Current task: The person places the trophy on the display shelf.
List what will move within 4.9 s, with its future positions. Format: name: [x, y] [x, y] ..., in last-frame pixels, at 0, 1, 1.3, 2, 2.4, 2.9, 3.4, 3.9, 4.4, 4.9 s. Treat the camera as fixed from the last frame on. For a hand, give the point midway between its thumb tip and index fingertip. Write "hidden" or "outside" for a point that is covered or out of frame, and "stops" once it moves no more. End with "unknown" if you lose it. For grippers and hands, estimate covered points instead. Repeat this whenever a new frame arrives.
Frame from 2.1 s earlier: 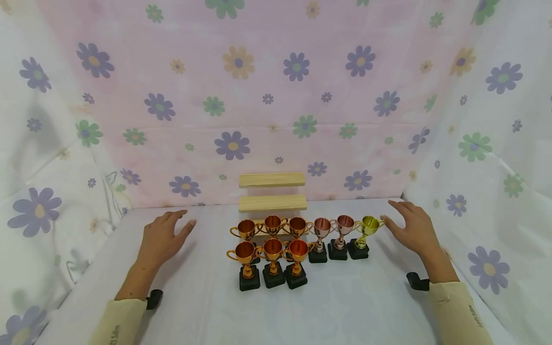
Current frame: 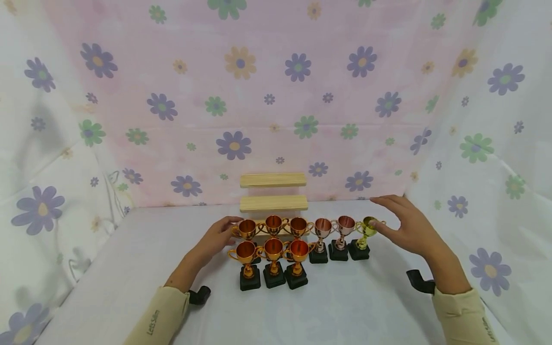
yellow gold trophy: [364, 239] [364, 238] [364, 238] [369, 233] [372, 227] [372, 219] [370, 205] [357, 191] [342, 177] [324, 168]
right hand: [364, 213] [356, 226] [357, 227] [364, 221] [368, 215] [368, 206] [362, 191] [348, 179] [331, 163] [312, 154]

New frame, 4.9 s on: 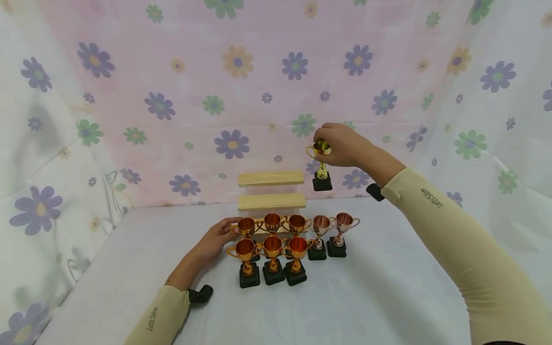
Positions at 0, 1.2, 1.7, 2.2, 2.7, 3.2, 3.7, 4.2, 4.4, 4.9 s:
yellow gold trophy: [322, 166] [267, 158] [254, 155] [247, 156] stops
right hand: [310, 152] [253, 141] [242, 138] [234, 140] [235, 144] [234, 144] [235, 144] [236, 137] [240, 136] [254, 144]

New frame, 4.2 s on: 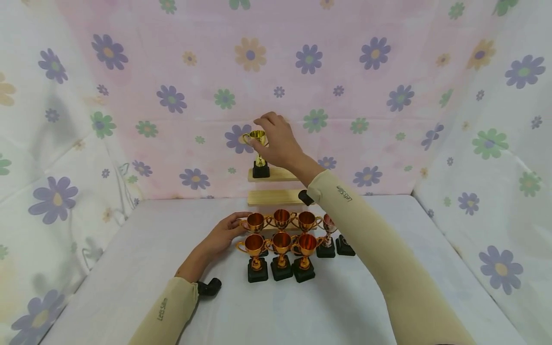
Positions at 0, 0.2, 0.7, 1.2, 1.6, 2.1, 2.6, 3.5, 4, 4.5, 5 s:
rose gold trophy: [345, 243] [345, 243] [345, 243] [345, 243] [345, 243] [345, 243] [345, 243] [356, 235] [357, 224] [358, 213] [356, 205]
right hand: [247, 132] [251, 131] [265, 139] [300, 155] [326, 176] [338, 204] [342, 216] [345, 218] [346, 208] [349, 197] [349, 189]

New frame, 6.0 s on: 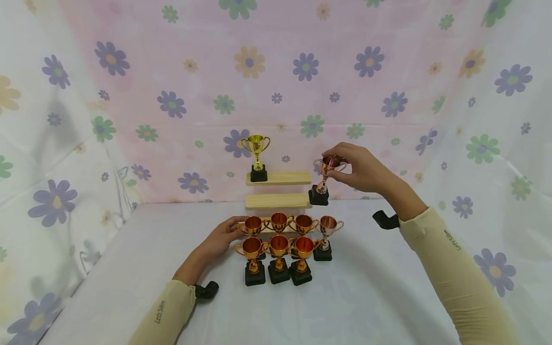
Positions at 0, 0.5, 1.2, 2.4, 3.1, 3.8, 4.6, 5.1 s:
rose gold trophy: [323, 181] [308, 170] [295, 160] [284, 159] [281, 159] stops
right hand: [320, 166] [303, 153] [288, 144] [274, 142] [272, 141] [269, 142] [273, 138] [289, 139]

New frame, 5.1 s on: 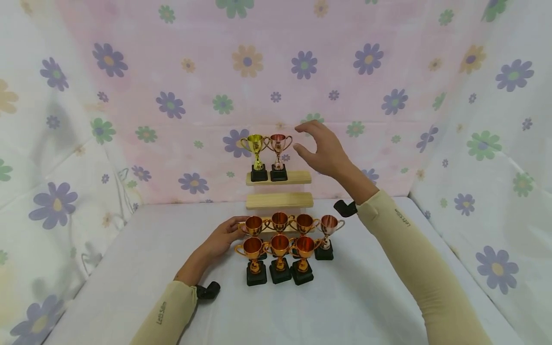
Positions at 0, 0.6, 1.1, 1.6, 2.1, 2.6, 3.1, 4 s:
right hand: [288, 138] [311, 163] [319, 192] [317, 208] [313, 220] [315, 225] [316, 225] [323, 215]

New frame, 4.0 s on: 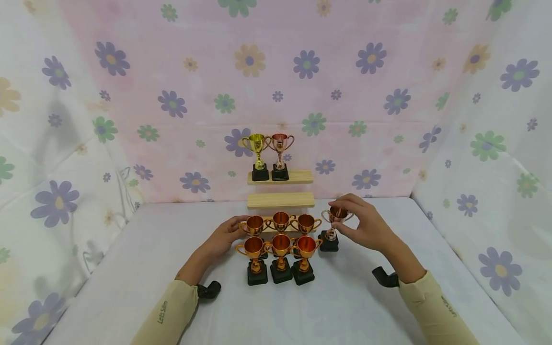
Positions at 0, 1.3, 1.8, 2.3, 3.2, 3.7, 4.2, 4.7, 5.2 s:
rose gold trophy: [333, 229] [327, 201] [320, 185] [318, 174] [308, 159] [306, 158] stops
right hand: [325, 215] [318, 186] [312, 171] [310, 158] [300, 143] [297, 140] stops

